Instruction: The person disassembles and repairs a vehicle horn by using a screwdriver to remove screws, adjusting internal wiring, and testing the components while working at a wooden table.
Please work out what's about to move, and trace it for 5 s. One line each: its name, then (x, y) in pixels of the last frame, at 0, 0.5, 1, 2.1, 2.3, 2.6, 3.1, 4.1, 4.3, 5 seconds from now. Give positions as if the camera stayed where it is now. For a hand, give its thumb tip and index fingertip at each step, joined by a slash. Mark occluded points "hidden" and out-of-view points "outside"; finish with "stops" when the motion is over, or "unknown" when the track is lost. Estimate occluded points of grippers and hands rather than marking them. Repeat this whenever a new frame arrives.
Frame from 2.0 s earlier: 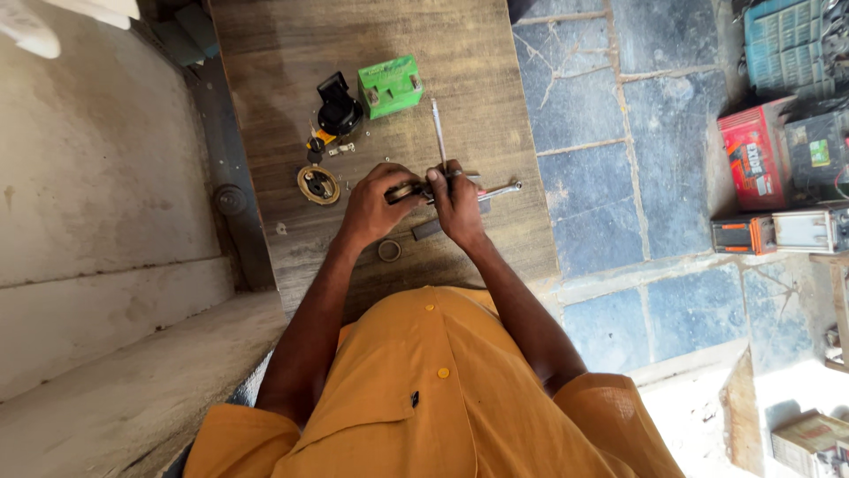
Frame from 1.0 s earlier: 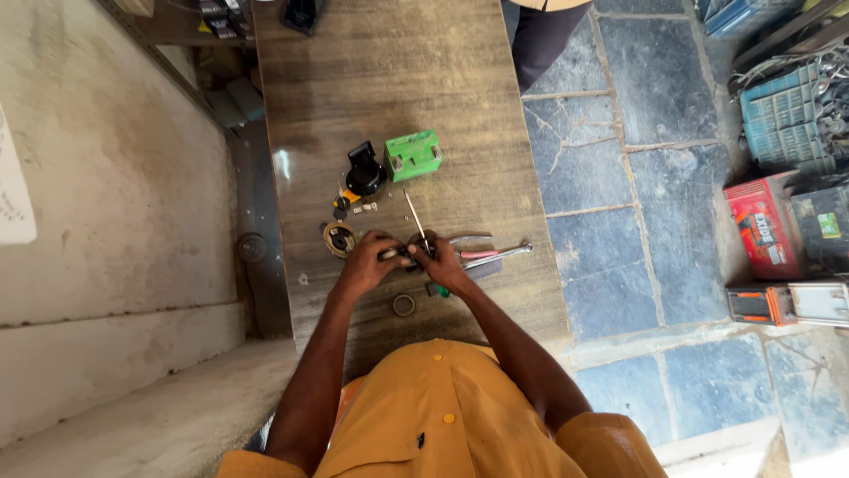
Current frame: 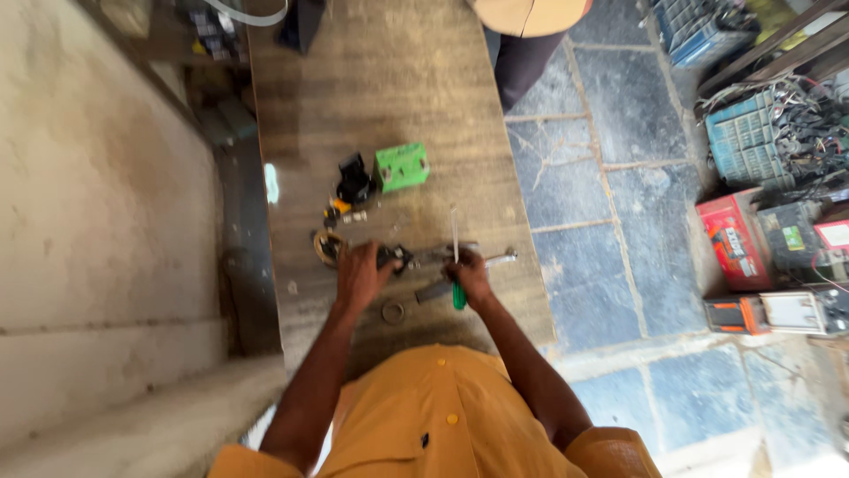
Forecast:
vehicle horn with colourful speckled metal back and wire: (390, 258) (386, 257) (387, 258) (386, 264) (386, 262) (387, 264) (386, 266) (399, 250) (434, 261) (447, 269)
green-handled screwdriver: (456, 262) (417, 276) (417, 279) (413, 262) (413, 260) (421, 264) (424, 268) (457, 270) (471, 258) (481, 231)
small silver open-ended spanner: hidden (385, 227) (387, 229) (385, 233) (385, 231) (387, 234) (387, 234) (399, 218) (448, 231) (475, 246)
left hand: (399, 265)/(378, 249) (395, 264)/(372, 249) (394, 264)/(373, 249) (398, 266)/(371, 257) (398, 265)/(371, 255) (396, 265)/(372, 251) (396, 268)/(372, 256) (410, 261)/(387, 239) (440, 274)/(424, 247) (461, 279)/(448, 255)
right hand: (445, 262)/(448, 246) (433, 292)/(430, 278) (429, 293)/(422, 279) (432, 270)/(425, 259) (437, 271)/(420, 262) (428, 273)/(421, 262) (434, 286)/(429, 269) (443, 273)/(446, 263) (454, 255)/(454, 245) (455, 242)/(465, 244)

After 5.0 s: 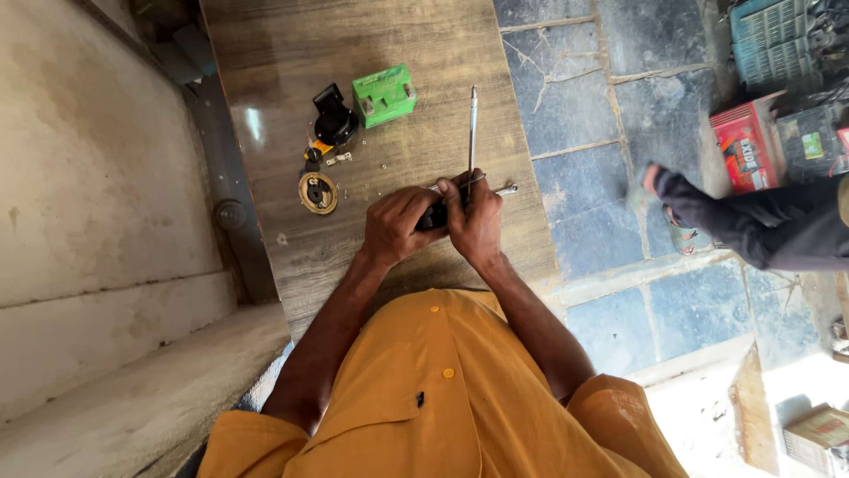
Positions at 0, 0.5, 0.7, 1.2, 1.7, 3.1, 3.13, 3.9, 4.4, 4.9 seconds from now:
vehicle horn with colourful speckled metal back and wire: (435, 211) (439, 193) (447, 194) (450, 182) (482, 215) (440, 190) (440, 190) (437, 196) (433, 187) (455, 197)
green-handled screwdriver: (471, 166) (535, 186) (522, 189) (515, 189) (503, 191) (534, 194) (535, 195) (522, 197) (506, 199) (515, 188)
small silver open-ended spanner: (464, 183) (535, 197) (525, 198) (510, 205) hidden (507, 206) (509, 206) (496, 209) (484, 213) (509, 183)
left hand: (452, 220)/(435, 196) (448, 213)/(424, 185) (456, 219)/(440, 197) (460, 218)/(448, 198) (471, 258)/(446, 194) (462, 215)/(432, 185) (461, 214)/(432, 186) (457, 212)/(441, 168) (455, 206)/(438, 169) (463, 227)/(456, 184)
right hand: (442, 180)/(454, 182) (508, 181)/(497, 185) (519, 169)/(496, 184) (485, 196)/(479, 188) (504, 203)/(471, 197) (523, 198)/(487, 203) (520, 200)/(486, 203) (481, 202)/(480, 201) (465, 202)/(463, 204) (528, 173)/(504, 184)

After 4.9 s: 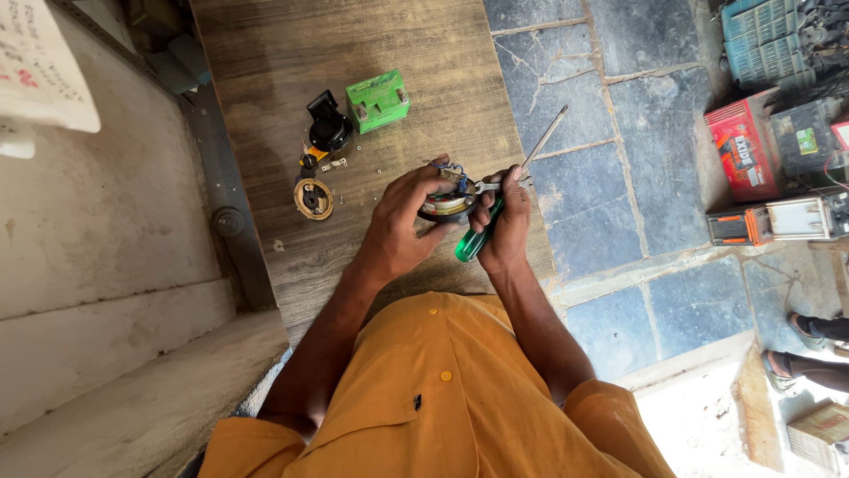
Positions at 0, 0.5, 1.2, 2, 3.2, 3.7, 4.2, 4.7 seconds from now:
vehicle horn with colourful speckled metal back and wire: (447, 199) (440, 192) (428, 178) (401, 205) (423, 206) (416, 218) (369, 202) (371, 207)
green-handled screwdriver: (507, 189) (490, 178) (499, 181) (478, 195) (463, 182) (445, 171) (453, 202) (428, 215)
small silver open-ended spanner: (501, 185) (481, 170) (488, 198) (468, 209) (471, 197) (451, 197) (428, 196) (419, 222)
left hand: (456, 228)/(447, 186) (458, 220)/(434, 169) (443, 200)/(442, 158) (423, 225)/(406, 197) (442, 241)/(403, 175) (428, 231)/(393, 197) (371, 221)/(363, 199) (379, 229)/(376, 191)
right hand: (520, 173)/(496, 185) (499, 162)/(481, 176) (479, 185)/(465, 192) (449, 205)/(449, 208) (452, 180)/(436, 180) (436, 194)/(413, 187) (418, 203)/(420, 194) (398, 224)/(395, 209)

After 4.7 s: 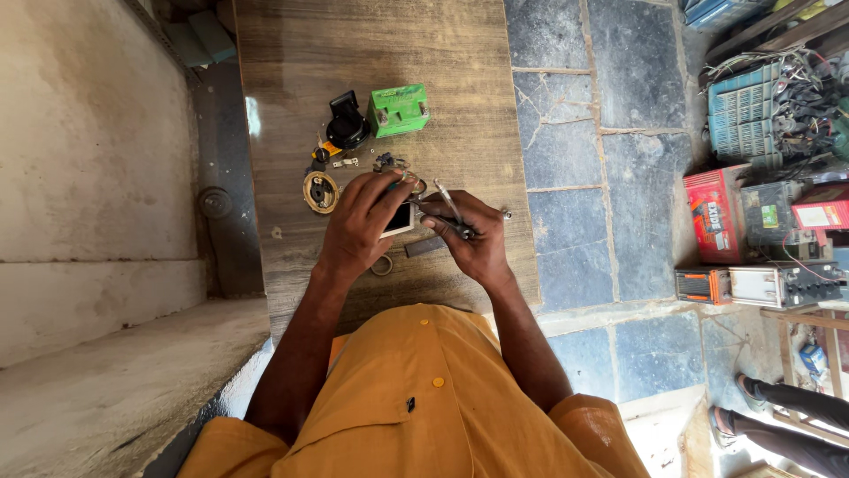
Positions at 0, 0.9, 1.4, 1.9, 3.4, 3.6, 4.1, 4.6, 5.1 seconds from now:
vehicle horn with colourful speckled metal back and wire: (397, 199) (345, 160) (342, 158) (341, 163) (409, 214) (410, 214) (445, 190) stops
green-handled screwdriver: (456, 215) (411, 181) (427, 198) (436, 216) (464, 207) (519, 237) stops
small silver open-ended spanner: (446, 220) (309, 118) (320, 122) (350, 121) (464, 185) (448, 185) (460, 185) (483, 186) (543, 188)
left hand: (398, 222)/(408, 183) (357, 160)/(335, 142) (357, 160)/(330, 140) (357, 163)/(337, 139) (426, 222)/(412, 190) (427, 230)/(425, 195) (446, 232)/(460, 198) (465, 232)/(435, 147) (460, 233)/(430, 150)
right hand: (425, 219)/(425, 203) (413, 243)/(408, 202) (405, 253)/(399, 212) (408, 239)/(404, 220) (456, 183)/(454, 191) (450, 187)/(456, 184) (478, 172)/(451, 157) (486, 192)/(470, 155) (457, 220)/(472, 207)

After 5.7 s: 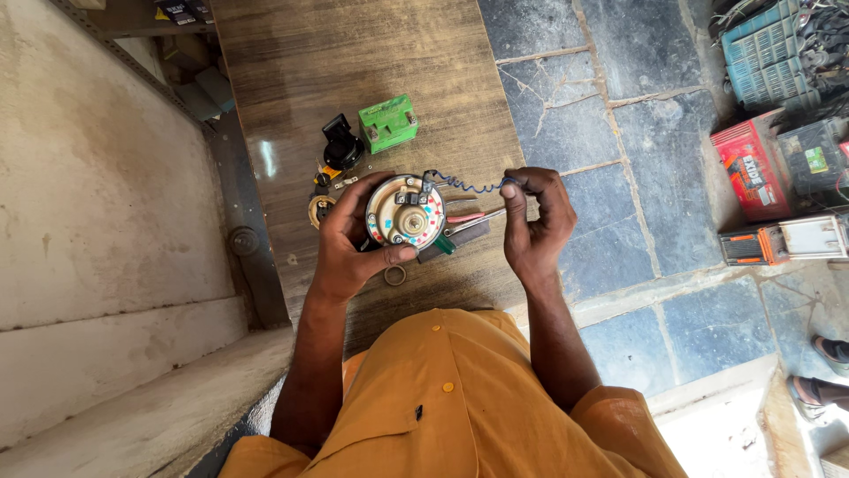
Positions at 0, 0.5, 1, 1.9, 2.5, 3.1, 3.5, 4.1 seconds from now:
vehicle horn with colourful speckled metal back and wire: (405, 214) (395, 201) (379, 226) (360, 190) (338, 195) (336, 161) (329, 176) (346, 184)
small green battery: (389, 123) (389, 123) (389, 123) (389, 123) (389, 123) (389, 123) (377, 112) (395, 170)
left hand: (414, 250)/(392, 176) (373, 217)/(373, 173) (350, 201)/(377, 199) (368, 220)/(350, 171) (290, 196)/(338, 156) (335, 151)/(334, 154) (317, 161)/(323, 161) (343, 178)/(345, 173)
right hand: (506, 183)/(509, 179) (499, 185)/(497, 195) (455, 249)/(465, 266) (428, 273)/(450, 197) (392, 269)/(375, 258) (424, 158)/(428, 140) (396, 130)/(374, 93) (413, 190)/(390, 151)

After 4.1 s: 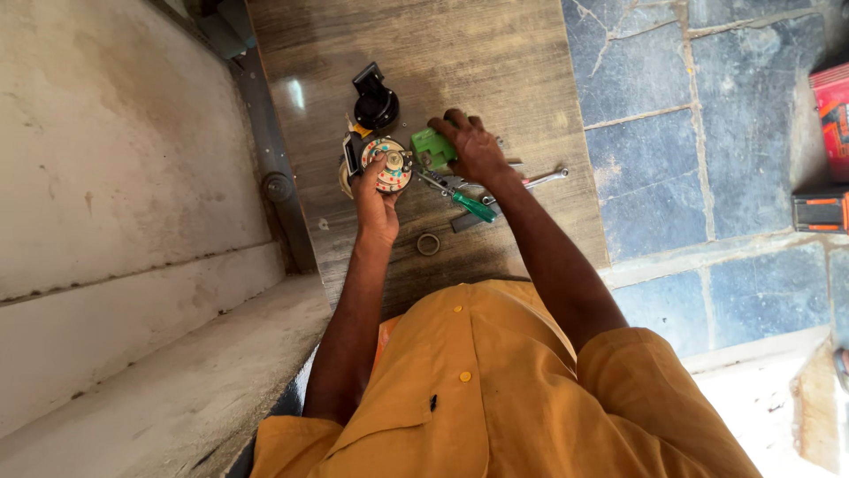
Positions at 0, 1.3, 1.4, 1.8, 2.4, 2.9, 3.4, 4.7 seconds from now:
vehicle horn with colourful speckled metal back and wire: (382, 165) (403, 184) stops
left hand: (379, 160)/(381, 150) (416, 183)/(405, 175) (418, 183)/(406, 174) stops
right hand: (455, 166)/(432, 121) (492, 182)/(492, 174) (491, 177)/(493, 172) (487, 166)/(485, 163) stops

